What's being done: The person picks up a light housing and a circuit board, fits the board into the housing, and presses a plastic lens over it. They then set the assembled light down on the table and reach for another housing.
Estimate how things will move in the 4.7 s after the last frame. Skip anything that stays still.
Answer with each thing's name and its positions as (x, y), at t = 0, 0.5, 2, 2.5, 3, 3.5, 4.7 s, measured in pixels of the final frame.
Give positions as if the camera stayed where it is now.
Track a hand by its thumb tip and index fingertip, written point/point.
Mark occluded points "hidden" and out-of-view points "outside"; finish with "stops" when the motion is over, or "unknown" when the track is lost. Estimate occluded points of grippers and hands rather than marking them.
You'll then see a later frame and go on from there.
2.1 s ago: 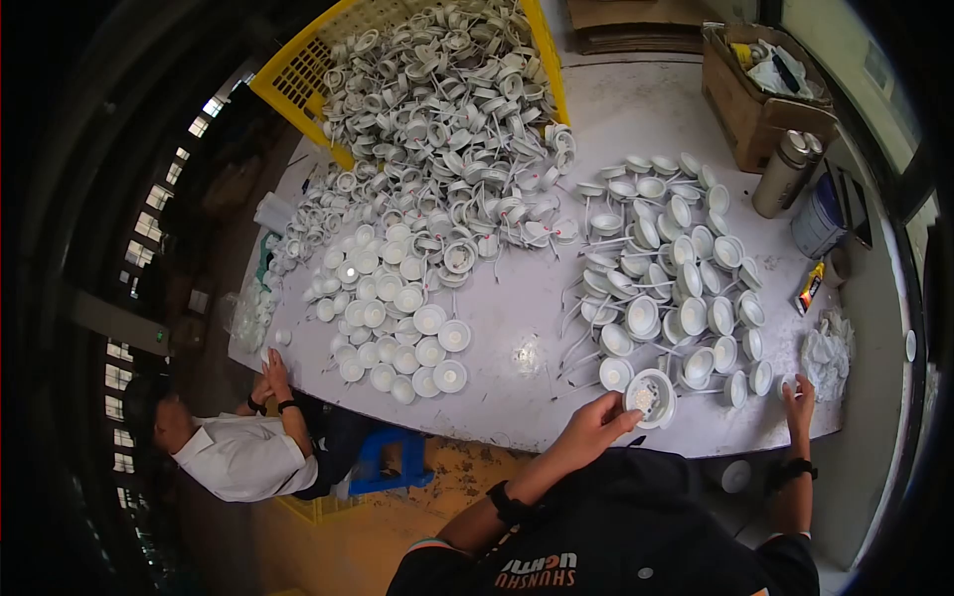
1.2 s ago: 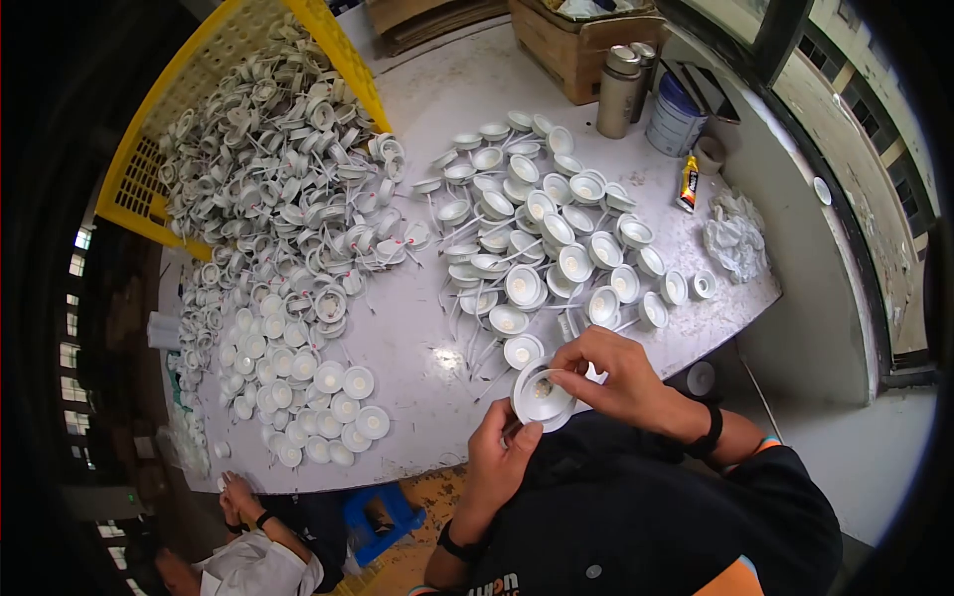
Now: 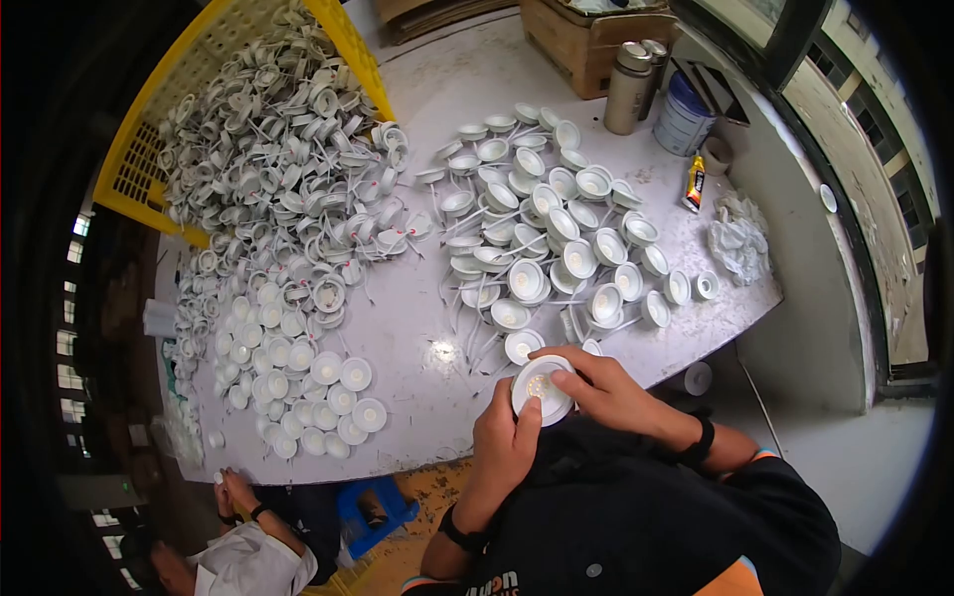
white round light housing with wire: (543, 390) (535, 398) (543, 396) (542, 397) (533, 388) (440, 303) (432, 254)
white plastic lens insert: (541, 389) (535, 398) (543, 396) (542, 397) (531, 385) (440, 303) (432, 254)
left hand: (534, 399)/(527, 383) (522, 394)/(516, 377) (528, 404)/(520, 383) (533, 406)/(524, 381) (521, 404)/(516, 388) (435, 314)/(438, 315) (372, 222)/(376, 224)
right hand: (551, 380)/(534, 356) (552, 390)/(536, 362) (550, 388)/(543, 363) (550, 390)/(537, 362) (549, 382)/(536, 361) (533, 353)/(530, 314) (544, 353)/(537, 333)

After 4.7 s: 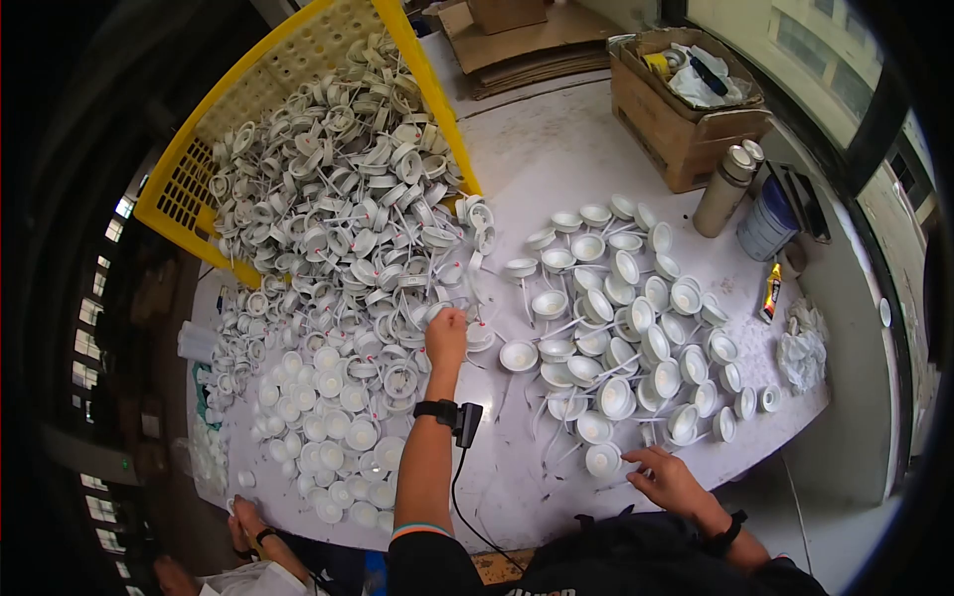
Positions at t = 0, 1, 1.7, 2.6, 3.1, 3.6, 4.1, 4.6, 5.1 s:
white round light housing with wire: (444, 314) (667, 511) (653, 504) (652, 510) (657, 518) (658, 519) (653, 519) (633, 496) (511, 399)
white plastic lens insert: hidden (810, 420) (770, 396) (677, 522) (663, 521) (662, 522) (656, 521) (634, 496) (511, 399)
left hand: (457, 313)/(460, 314) (641, 511)/(640, 497) (636, 507)/(637, 510) (635, 521)/(637, 501) (639, 529)/(639, 518) (646, 519)/(638, 510) (640, 521)/(629, 512) (617, 508)/(612, 498) (506, 406)/(501, 413)
right hand: (632, 478)/(627, 458) (671, 512)/(670, 494) (758, 412)/(776, 386) (665, 536)/(671, 494) (668, 522)/(667, 482) (667, 513)/(662, 490) (657, 511)/(652, 486) (641, 492)/(634, 469) (635, 482)/(631, 458)

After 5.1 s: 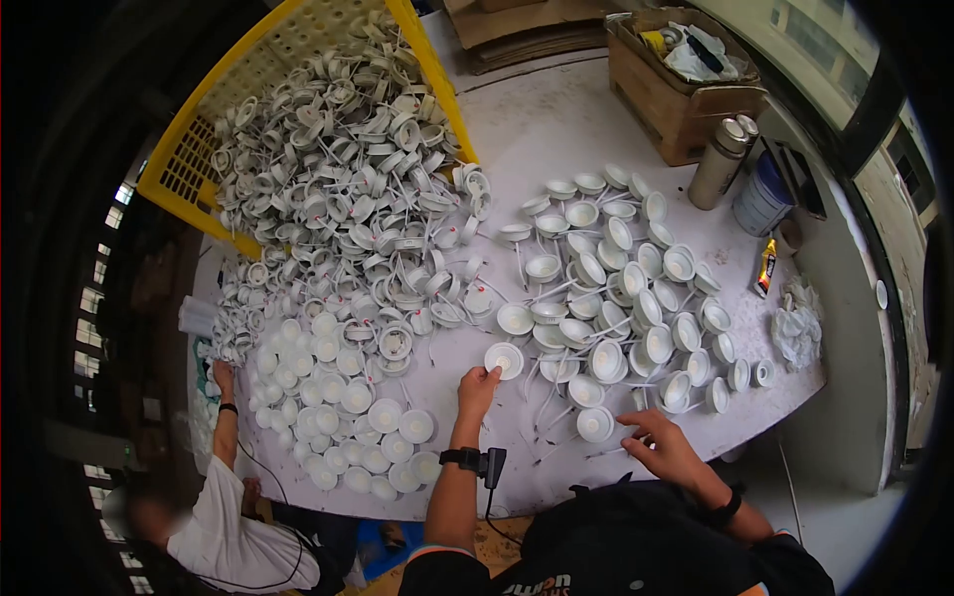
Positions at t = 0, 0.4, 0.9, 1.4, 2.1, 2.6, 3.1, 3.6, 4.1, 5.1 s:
white round light housing with wire: (477, 298) (477, 298) (473, 303) (652, 462) (661, 470) (649, 451) (653, 466) (655, 457) (654, 471) (661, 481)
white plastic lens insert: hidden hidden hidden (766, 374) (766, 374) (766, 374) (765, 371) (752, 392) (672, 476) (662, 482)
left hand: (499, 368)/(494, 376) (467, 317)/(469, 328) (455, 318)/(463, 331) (571, 494)/(576, 493) (648, 489)/(634, 476) (633, 468)/(626, 463) (636, 480)/(631, 472) (636, 476)/(633, 470) (637, 492)/(634, 478) (646, 487)/(634, 477)
right hand: (625, 444)/(621, 419) (619, 435)/(615, 414) (624, 440)/(616, 422) (683, 413)/(621, 438) (649, 483)/(647, 456) (759, 376)/(752, 368) (754, 385)/(774, 363) (747, 410)/(763, 377) (665, 500)/(675, 450) (668, 474)/(659, 446)

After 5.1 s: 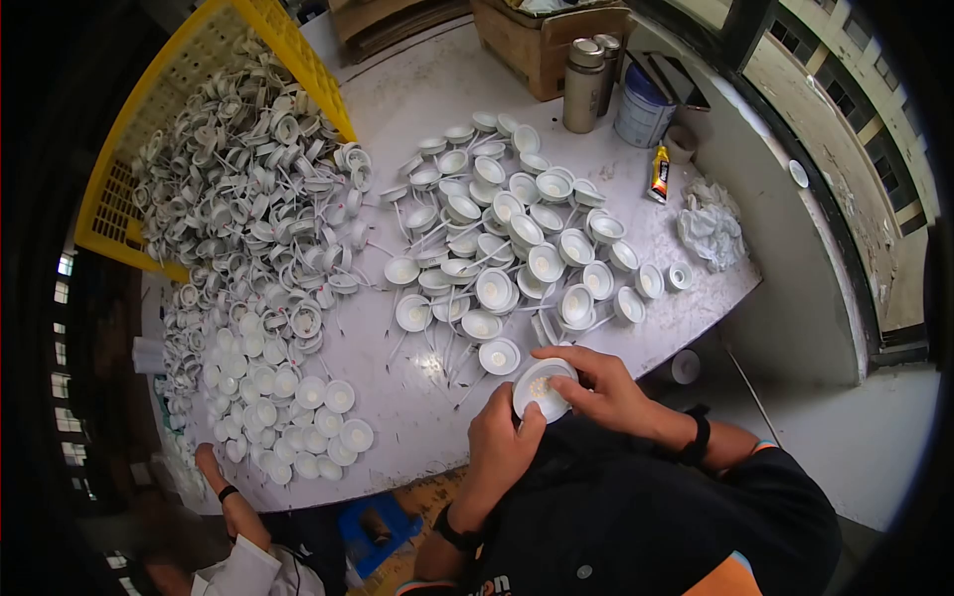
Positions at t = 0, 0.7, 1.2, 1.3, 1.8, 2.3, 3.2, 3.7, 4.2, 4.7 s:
white round light housing with wire: (544, 389) (519, 392) (518, 395) (522, 389) (473, 380) (444, 342) stops
white round light housing with wire: (343, 282) (343, 282) (343, 282) (343, 282) (343, 282) (343, 282) (338, 314) (501, 396) (532, 410) (550, 381)
white plastic lens insert: (544, 389) (519, 392) (518, 395) (522, 389) (473, 379) (444, 342) stops
left hand: (536, 400)/(525, 393) (512, 389)/(502, 373) (512, 387)/(503, 376) (507, 392)/(502, 382) (465, 387)/(464, 382) (439, 349)/(432, 355) (341, 323)/(351, 323) (494, 427)/(471, 402) (507, 424)/(511, 426) (517, 390)/(529, 397)
right hand: (555, 382)/(537, 352) (529, 390)/(512, 361) (532, 386)/(516, 362) (536, 380)/(521, 354) (517, 377)/(509, 340) (517, 384)/(507, 363) (511, 367)/(501, 350) (505, 381)/(486, 361) (522, 412)/(512, 380) (539, 395)/(532, 361)

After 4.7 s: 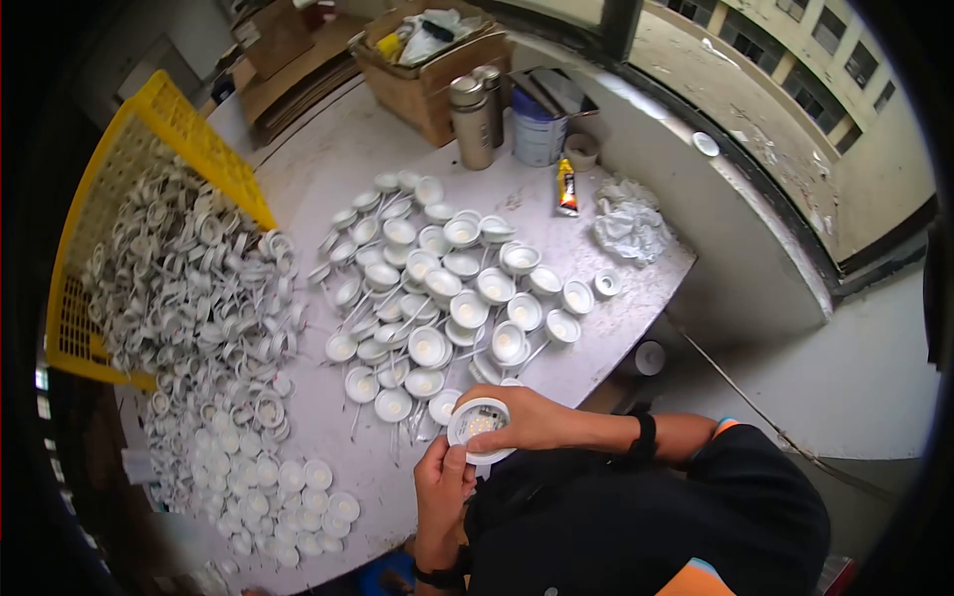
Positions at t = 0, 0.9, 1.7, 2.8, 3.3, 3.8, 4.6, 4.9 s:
white round light housing with wire: (480, 429) (482, 426) (474, 422) (479, 447) (475, 449) (469, 440) (424, 429) (425, 428)
white plastic lens insert: (607, 283) (609, 279) (503, 390) (479, 447) (475, 449) (469, 440) (424, 429) (425, 428)
left hand: (454, 442)/(471, 445) (460, 440)/(471, 434) (462, 441)/(470, 440) (472, 448)/(464, 445) (465, 447)/(459, 443) (451, 457)/(445, 448) (417, 438)/(407, 440) (283, 423)/(282, 423)
right hand: (473, 443)/(462, 412) (604, 295)/(612, 267) (528, 404)/(509, 360) (488, 439)/(462, 410) (482, 437)/(458, 417) (473, 433)/(454, 412) (463, 437)/(449, 420) (455, 432)/(442, 414)

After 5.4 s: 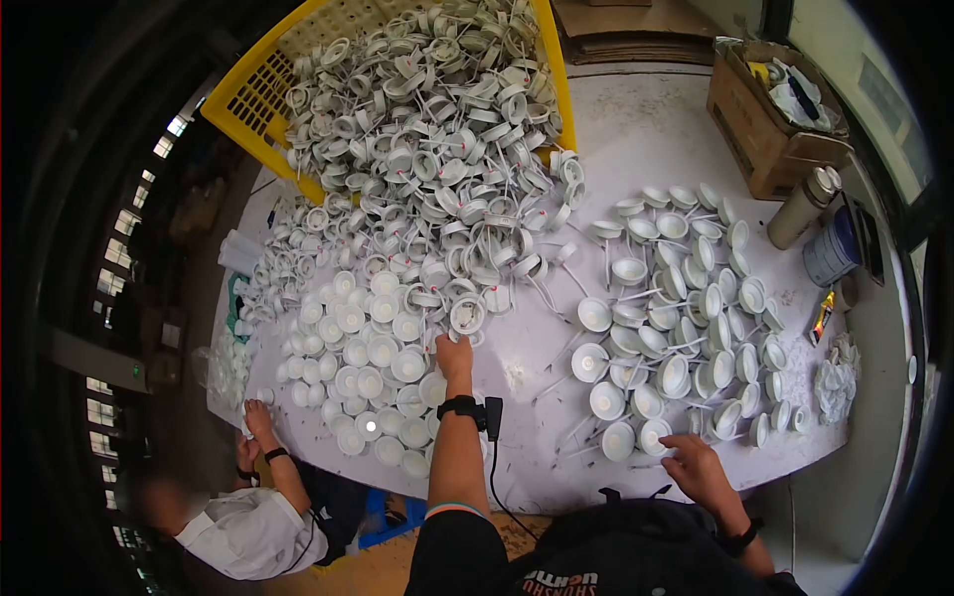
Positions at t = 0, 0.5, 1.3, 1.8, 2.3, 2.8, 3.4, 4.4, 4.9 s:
white round light housing with wire: (467, 316) (545, 392) (686, 537) (701, 523) (720, 506) (692, 491) (697, 487) (704, 512) (706, 506)
white plastic lens insert: hidden hidden (803, 420) (803, 420) (803, 420) (798, 414) (808, 416) (697, 506) (698, 502)
left hand: (461, 335)/(446, 334) (542, 398)/(540, 388) (669, 543)/(660, 521) (677, 535)/(666, 524) (695, 511)/(694, 503) (680, 491)/(679, 488) (684, 493)/(684, 490) (680, 521)/(683, 505) (688, 513)/(686, 497)
right hand: (666, 464)/(666, 442) (668, 473)/(666, 450) (687, 527)/(688, 506) (688, 532)/(685, 511) (730, 505)/(721, 479) (789, 428)/(808, 407) (803, 420)/(816, 408) (706, 515)/(705, 483) (710, 499)/(706, 477)

